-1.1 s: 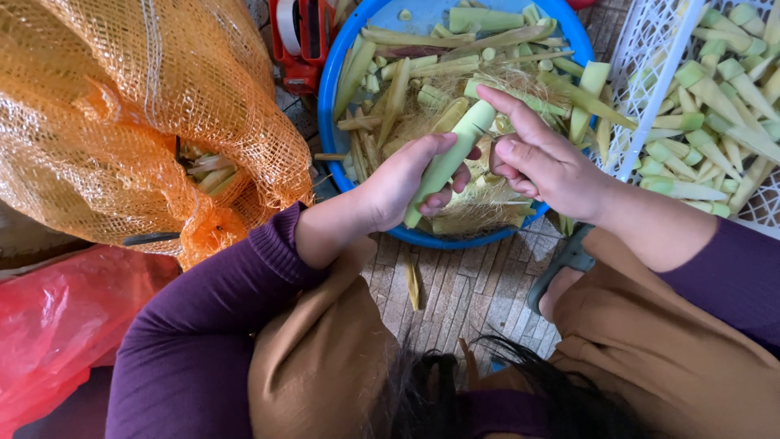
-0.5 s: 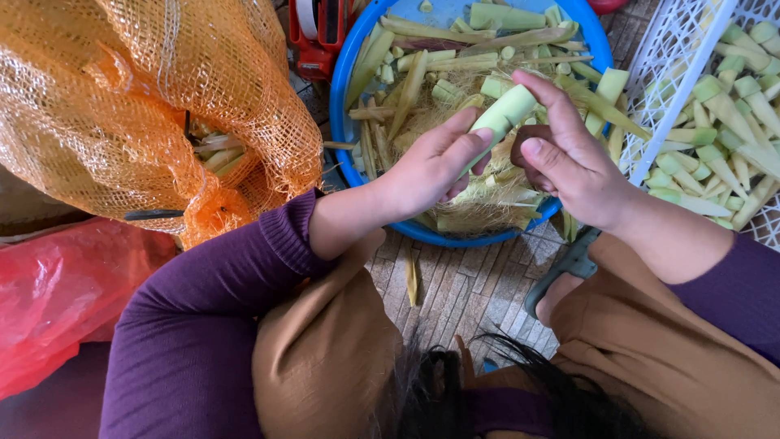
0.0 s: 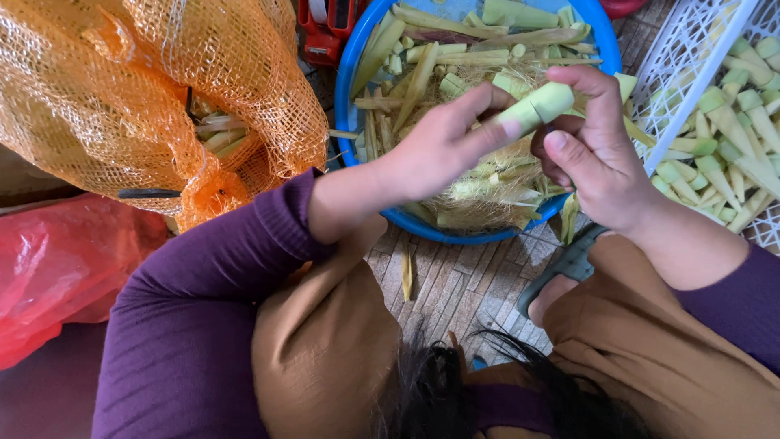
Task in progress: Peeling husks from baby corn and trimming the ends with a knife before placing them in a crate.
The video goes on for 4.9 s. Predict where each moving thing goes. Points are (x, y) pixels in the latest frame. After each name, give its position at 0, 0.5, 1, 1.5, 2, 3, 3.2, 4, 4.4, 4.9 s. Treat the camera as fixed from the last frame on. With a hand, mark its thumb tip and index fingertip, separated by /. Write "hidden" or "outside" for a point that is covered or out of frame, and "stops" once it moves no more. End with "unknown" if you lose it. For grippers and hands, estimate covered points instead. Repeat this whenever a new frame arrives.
baby corn ear: (518, 118) (513, 118) (525, 118) (520, 124) (525, 119) (499, 101) (491, 87) (487, 101) (496, 122) (496, 156)
small knife with green and grey handle: (547, 132) (561, 160) (575, 166) (578, 163) (572, 162) (560, 185) (556, 187) (553, 131) (544, 125) (539, 121)
left hand: (516, 124)/(512, 124) (521, 146)/(500, 124) (520, 144)/(509, 127) (512, 127)/(525, 123) (515, 144)/(509, 115) (510, 117)/(520, 66) (501, 104)/(504, 59) (479, 78)/(476, 76) (498, 107)/(478, 103) (493, 140)/(531, 150)
right hand: (549, 137)/(552, 83) (551, 141)/(553, 78) (569, 146)/(575, 87) (575, 147)/(576, 66) (568, 146)/(571, 82) (535, 133)/(509, 96) (524, 139)/(506, 101) (505, 128)/(515, 128) (485, 140)/(515, 127) (512, 112)/(512, 130)

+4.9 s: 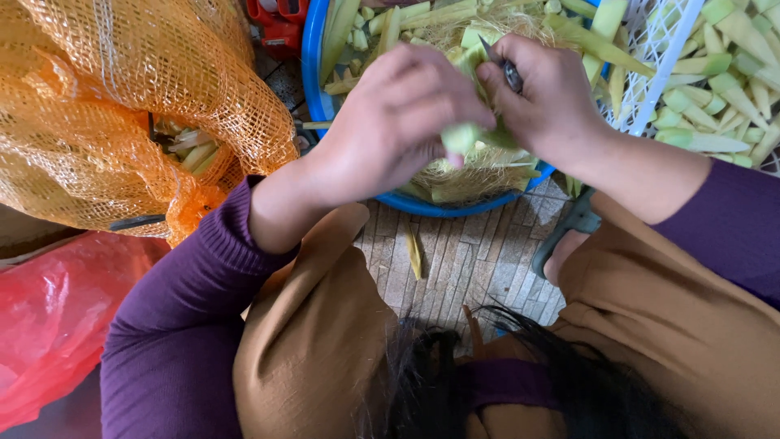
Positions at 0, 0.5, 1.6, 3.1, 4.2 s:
baby corn ear: (463, 122) (443, 89) (443, 105) (418, 80) hidden
small knife with green and grey handle: (509, 73) (533, 36) (523, 54) (514, 58) hidden
green corn husk with silk: (470, 59) (480, 55) (449, 57) stops
left hand: (450, 108)/(488, 113) (434, 133)/(430, 74) (411, 99)/(425, 62) (390, 61)/(394, 44) (445, 190)/(449, 145)
right hand: (478, 69)/(482, 88) (506, 50)/(505, 32) (487, 77)/outside (499, 70)/(477, 42) (664, 26)/outside

